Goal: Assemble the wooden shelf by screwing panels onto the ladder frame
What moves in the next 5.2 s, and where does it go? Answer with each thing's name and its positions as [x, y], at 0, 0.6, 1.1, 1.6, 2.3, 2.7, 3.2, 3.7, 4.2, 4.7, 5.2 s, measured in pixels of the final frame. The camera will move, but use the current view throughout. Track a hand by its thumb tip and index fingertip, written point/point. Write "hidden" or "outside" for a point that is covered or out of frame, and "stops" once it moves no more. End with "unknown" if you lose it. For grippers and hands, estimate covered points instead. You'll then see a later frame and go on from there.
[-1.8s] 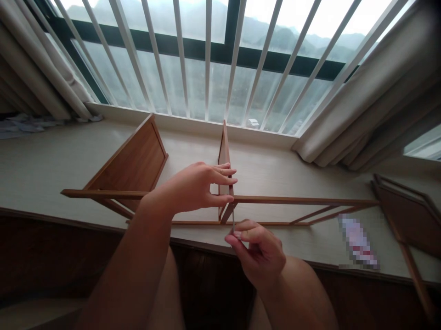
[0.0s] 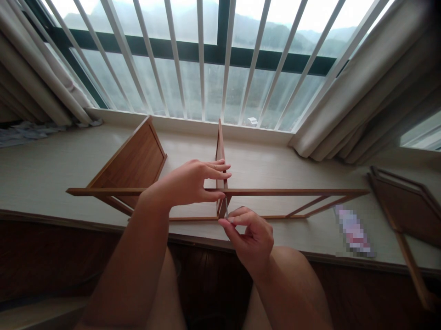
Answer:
right hand: [223, 224]/[232, 229] [223, 226]/[229, 221] [223, 225]/[235, 225] [224, 218]/[222, 228] [228, 214]/[215, 240] [216, 226]/[211, 246] [220, 214]/[224, 247] [226, 211]/[231, 243] [232, 212]/[238, 248] [221, 216]/[224, 250] [221, 213]/[224, 246]

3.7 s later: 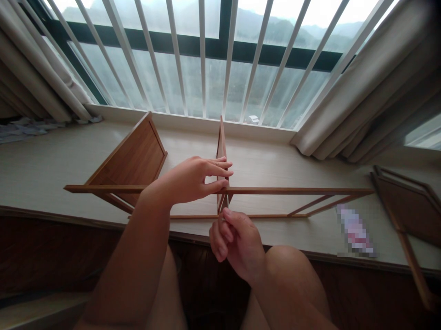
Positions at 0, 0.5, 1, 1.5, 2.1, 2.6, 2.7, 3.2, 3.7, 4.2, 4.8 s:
right hand: [228, 210]/[233, 242] [234, 211]/[240, 248] [223, 214]/[225, 250] [222, 212]/[226, 245] [223, 211]/[228, 243] [232, 208]/[238, 238] [235, 207]/[237, 237] [225, 215]/[230, 250] [224, 212]/[230, 247] [223, 210]/[233, 243] [237, 209]/[240, 242]

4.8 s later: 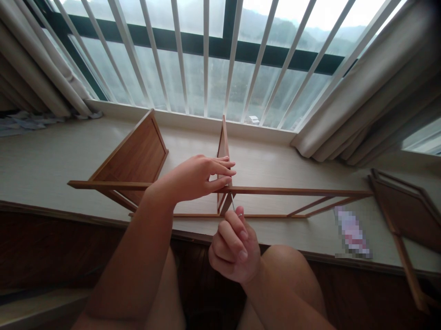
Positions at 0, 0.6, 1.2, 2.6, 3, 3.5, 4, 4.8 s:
right hand: [240, 208]/[243, 241] [227, 209]/[233, 241] [224, 208]/[229, 241] [225, 210]/[226, 246] [222, 209]/[226, 244] [234, 207]/[237, 237] [224, 216]/[226, 251] [223, 209]/[229, 242]

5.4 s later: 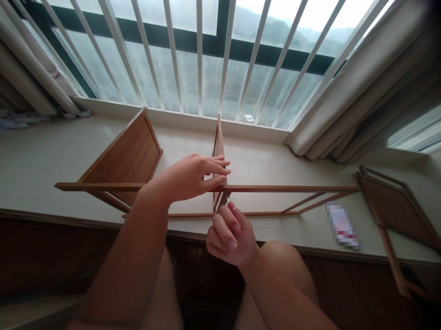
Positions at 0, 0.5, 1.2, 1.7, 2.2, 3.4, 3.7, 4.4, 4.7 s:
silver L-shaped hex key: [227, 199] [220, 202] [228, 201] [224, 203] hidden [231, 207] [228, 208] stops
left hand: [226, 181]/[234, 180] [226, 182]/[235, 179] [227, 183]/[236, 173] [230, 180]/[238, 173] [233, 211]/[246, 207] [231, 209]/[235, 217] [227, 203]/[230, 214] [225, 201]/[230, 207] [225, 201]/[230, 207]
right hand: [230, 203]/[233, 232] [209, 217]/[203, 231] [221, 206]/[212, 219] [217, 210]/[210, 226] [220, 216]/[216, 237] [233, 226]/[240, 235] [231, 225]/[231, 225] [225, 221]/[226, 220] [225, 220]/[226, 219]

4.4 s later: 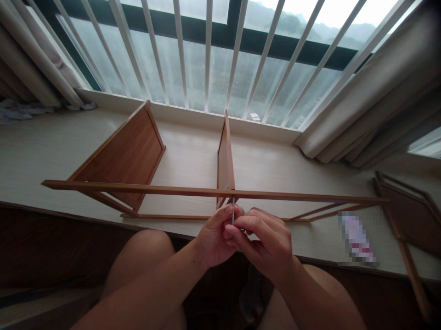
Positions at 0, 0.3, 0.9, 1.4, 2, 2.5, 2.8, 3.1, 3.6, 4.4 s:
right hand: [231, 232]/[233, 232] [232, 232]/[232, 231] [232, 232]/[236, 231] [233, 230]/[240, 231] [239, 219]/[229, 233] [234, 230]/[237, 238] [231, 231]/[237, 229] [233, 230]/[243, 224] [236, 232]/[243, 232] [233, 233]/[238, 224]

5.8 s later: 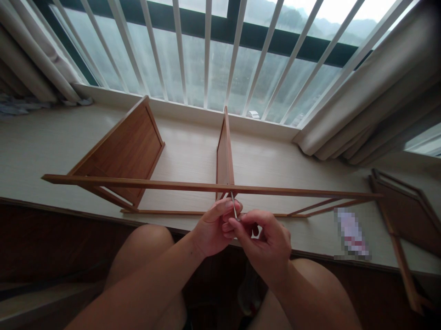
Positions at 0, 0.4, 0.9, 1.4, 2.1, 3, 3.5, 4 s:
left hand: [233, 204]/[235, 213] [232, 202]/[237, 209] [233, 203]/[237, 211] [232, 204]/[235, 212] [232, 202]/[235, 211] [224, 194]/[238, 204] [224, 193]/[241, 202] [227, 195]/[237, 206]
right hand: [234, 223]/[244, 224] [234, 223]/[246, 221] [232, 224]/[235, 225] [232, 226]/[238, 221] [233, 224]/[244, 221] [233, 225]/[242, 224] [233, 230]/[240, 225] [232, 232]/[244, 217]

